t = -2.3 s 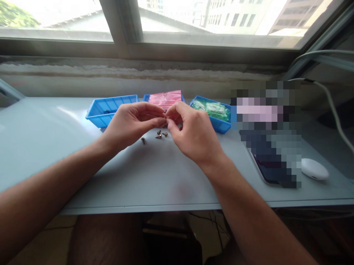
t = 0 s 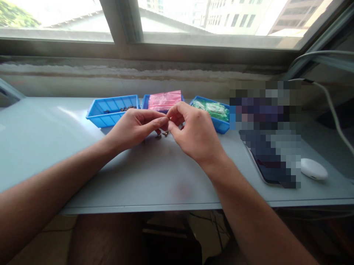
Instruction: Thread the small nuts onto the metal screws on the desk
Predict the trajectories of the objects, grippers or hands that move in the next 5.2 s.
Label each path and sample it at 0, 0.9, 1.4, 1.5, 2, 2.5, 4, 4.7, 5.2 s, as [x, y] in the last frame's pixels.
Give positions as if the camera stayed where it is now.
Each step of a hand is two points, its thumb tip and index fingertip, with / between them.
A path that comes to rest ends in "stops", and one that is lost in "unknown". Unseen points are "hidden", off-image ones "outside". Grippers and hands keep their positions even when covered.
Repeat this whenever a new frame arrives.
small metal screw: [168, 119] [166, 123] [168, 120] [169, 119] [168, 121] [167, 123] [166, 127] [169, 120] [168, 121]
left hand: [171, 122]/[170, 125] [171, 132]/[164, 122] [169, 125]/[166, 118] [169, 122]/[167, 119] [169, 124]/[169, 119] [170, 128]/[170, 119] [170, 129]/[171, 122] [171, 121]/[169, 124] [173, 129]/[172, 122]

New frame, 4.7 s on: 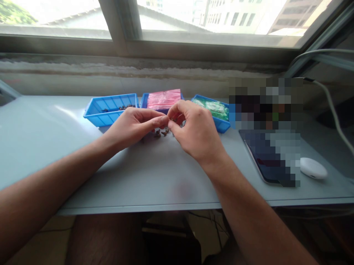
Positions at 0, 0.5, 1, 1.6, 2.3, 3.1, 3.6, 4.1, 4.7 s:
left hand: [170, 120]/[169, 124] [172, 128]/[171, 121] [169, 127]/[168, 120] [170, 116]/[167, 123] [170, 126]/[169, 119] [170, 124]/[170, 121] [169, 126]/[168, 120] [171, 121]/[168, 126] [167, 127]/[168, 122]

